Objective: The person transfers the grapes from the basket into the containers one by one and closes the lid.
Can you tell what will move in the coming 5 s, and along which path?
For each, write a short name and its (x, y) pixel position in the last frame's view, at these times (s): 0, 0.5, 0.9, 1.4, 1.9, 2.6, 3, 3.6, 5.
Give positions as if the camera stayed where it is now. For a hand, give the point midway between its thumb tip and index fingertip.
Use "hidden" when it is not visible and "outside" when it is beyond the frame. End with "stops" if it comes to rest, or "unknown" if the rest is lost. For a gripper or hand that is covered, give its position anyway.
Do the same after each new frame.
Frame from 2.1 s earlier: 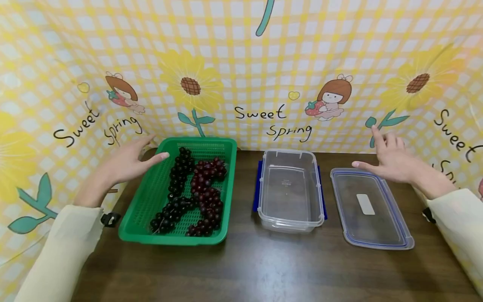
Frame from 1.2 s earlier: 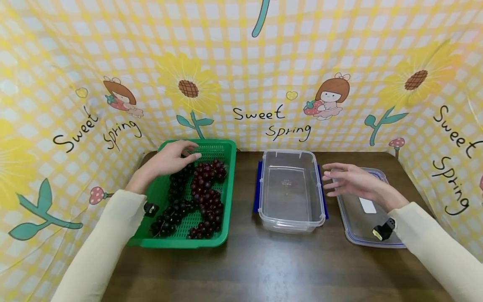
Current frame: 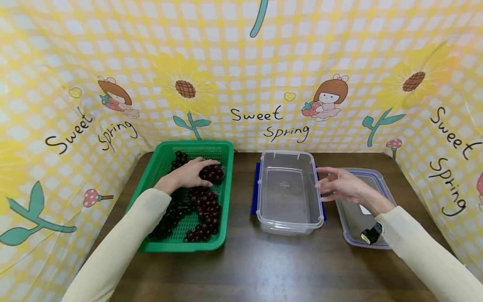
bunch of red grapes: (206, 178) (207, 178) (207, 178) (208, 178) (206, 178) (199, 166) (200, 159) (217, 152) (277, 147)
left hand: (209, 173) (211, 172) (212, 172) (213, 173) (210, 171) (204, 154) (205, 146) (223, 144) (284, 140)

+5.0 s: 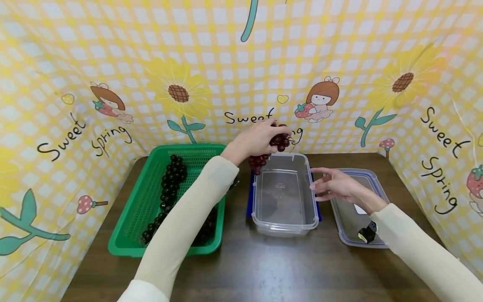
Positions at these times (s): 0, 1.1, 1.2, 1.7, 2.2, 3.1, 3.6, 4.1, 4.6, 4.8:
bunch of red grapes: (270, 148) (286, 172) (286, 174) (285, 178) (285, 178) (280, 174) stops
left hand: (278, 141) (292, 169) (291, 171) (289, 176) (288, 179) (283, 154) (258, 139) (213, 139) (187, 156) (181, 159)

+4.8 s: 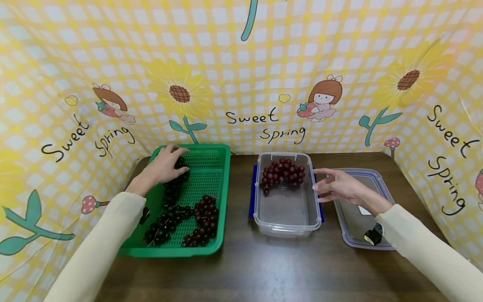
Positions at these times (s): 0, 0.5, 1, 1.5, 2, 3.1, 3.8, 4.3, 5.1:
bunch of black grapes: (175, 181) (174, 181) (175, 180) (176, 180) (177, 181) (176, 181) (177, 175) (182, 171) (207, 166)
left hand: (183, 159) (175, 167) (179, 166) (183, 172) (183, 173) (183, 174) (184, 164) (190, 156) (217, 152)

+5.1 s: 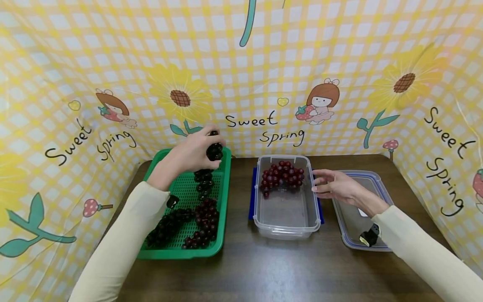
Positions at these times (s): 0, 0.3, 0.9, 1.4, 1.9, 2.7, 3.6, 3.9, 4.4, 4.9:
bunch of black grapes: (207, 168) (218, 168) (235, 167) (249, 165) (261, 168) (274, 197) (272, 209) (272, 209) (271, 204) (271, 204)
left hand: (216, 154) (227, 156) (244, 156) (257, 154) (268, 157) (278, 180) (276, 203) (278, 202) (278, 186) (253, 176)

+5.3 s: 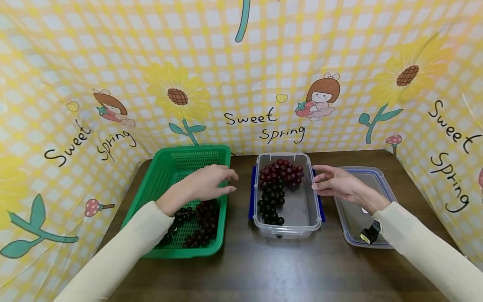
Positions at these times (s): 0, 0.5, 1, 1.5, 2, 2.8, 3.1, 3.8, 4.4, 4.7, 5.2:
bunch of black grapes: (173, 227) (173, 227) (173, 227) (169, 226) (169, 227) (170, 226) (170, 226) (164, 222) (163, 213) (168, 208) (175, 202)
left hand: (230, 186) (207, 198) (187, 214) (178, 228) (179, 230) (176, 231) (176, 232) (171, 224) (173, 210) (176, 205) (182, 200)

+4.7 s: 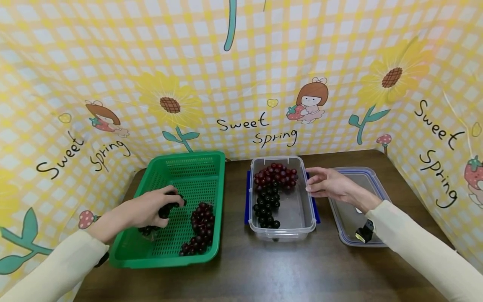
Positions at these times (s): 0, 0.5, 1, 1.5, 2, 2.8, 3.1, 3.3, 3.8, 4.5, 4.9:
bunch of black grapes: (160, 215) (167, 208) (180, 202) (209, 193) (237, 183) (278, 188) (286, 195) (287, 199) (286, 208) (287, 216) (286, 217)
left hand: (171, 212) (177, 206) (191, 201) (218, 192) (245, 183) (283, 186) (292, 191) (294, 194) (293, 198) (298, 209) (298, 206)

